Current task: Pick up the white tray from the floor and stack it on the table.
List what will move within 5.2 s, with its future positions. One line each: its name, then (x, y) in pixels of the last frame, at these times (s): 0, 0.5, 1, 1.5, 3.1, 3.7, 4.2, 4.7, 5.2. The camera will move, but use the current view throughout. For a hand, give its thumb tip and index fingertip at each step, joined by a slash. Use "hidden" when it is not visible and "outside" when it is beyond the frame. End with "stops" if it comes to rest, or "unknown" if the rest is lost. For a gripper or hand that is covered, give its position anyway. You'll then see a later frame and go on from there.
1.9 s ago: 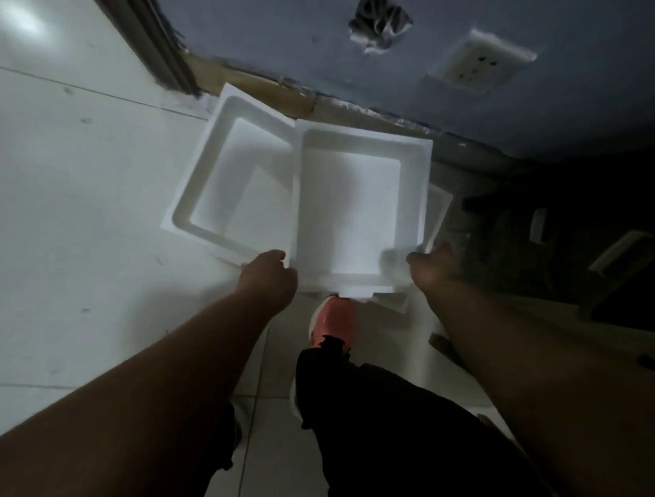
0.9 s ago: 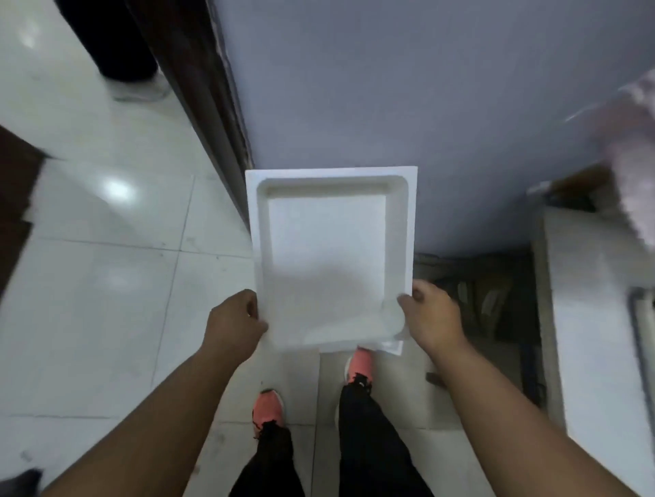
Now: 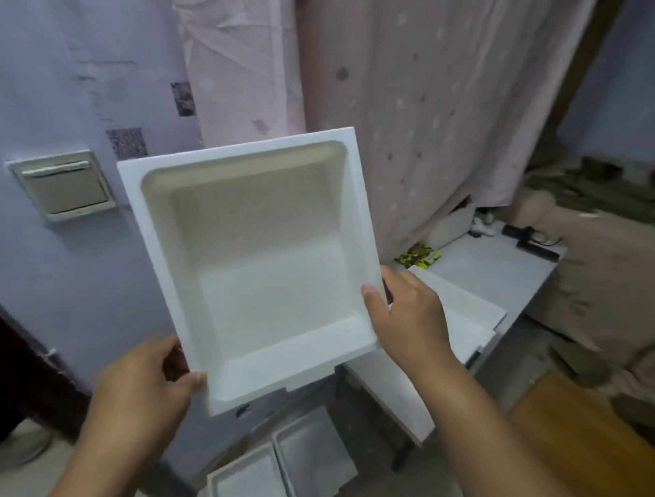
white plastic tray: (263, 268) (421, 281) (442, 291) (437, 315) (419, 315) stops
white plastic tray: (313, 454) (313, 454) (313, 454) (313, 454) (313, 454) (313, 454) (315, 458) (335, 480) (295, 458)
left hand: (203, 380)/(200, 365) (413, 335)/(412, 279) (456, 307)/(427, 288) (446, 323)/(427, 311) outside outside outside outside outside
right hand: (371, 283)/(373, 284) (512, 259)/(503, 266) (504, 262)/(498, 266) (486, 278)/(475, 272) outside outside (334, 487)/(333, 493) (333, 460)/(335, 469) (321, 445)/(324, 456)

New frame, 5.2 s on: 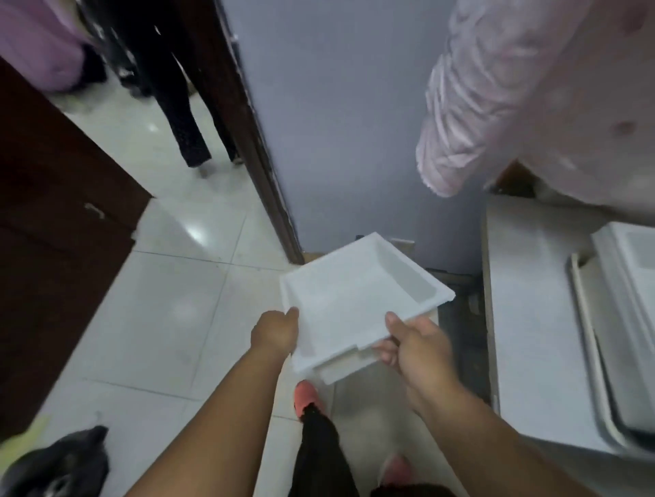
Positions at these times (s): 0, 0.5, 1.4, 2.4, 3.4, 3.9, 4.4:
white plastic tray: (358, 302) (329, 185) outside outside outside outside outside
left hand: (292, 306)/(296, 330) (226, 310)/(202, 347) outside outside outside (405, 413)/(381, 441) (251, 389)/(269, 384)
right hand: (389, 316)/(384, 327) (515, 373)/(527, 368) unknown

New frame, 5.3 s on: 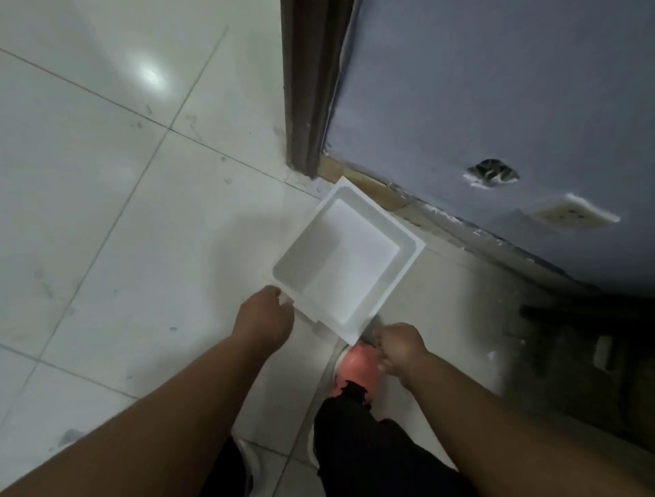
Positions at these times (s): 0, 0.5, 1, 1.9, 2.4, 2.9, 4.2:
white plastic tray: (348, 258) (351, 280) (378, 315) hidden hidden hidden hidden
left hand: (284, 302)/(277, 289) (278, 287)/(277, 286) (222, 426)/(180, 422) unknown
right hand: (370, 341)/(372, 346) (391, 323)/(389, 326) (465, 400)/(465, 405) unknown

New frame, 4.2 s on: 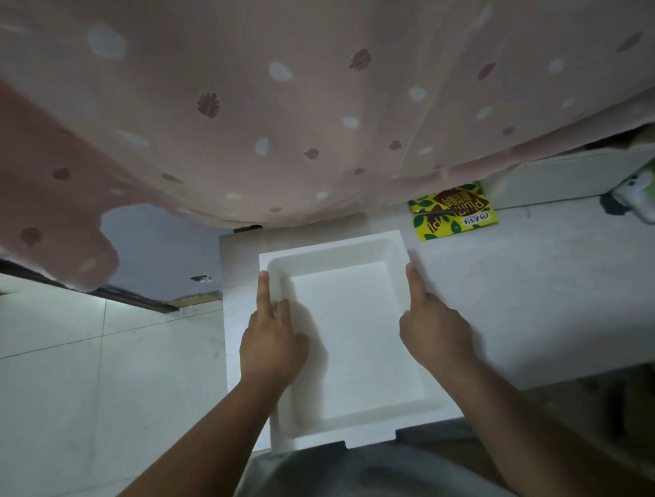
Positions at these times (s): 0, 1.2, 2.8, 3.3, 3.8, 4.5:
white plastic tray: (348, 340) (349, 339) (346, 299) (346, 299) (347, 327) (348, 382)
left hand: (302, 332)/(288, 311) (387, 456)/(383, 415) unknown
right hand: (417, 313)/(419, 261) (429, 313)/(419, 330) unknown

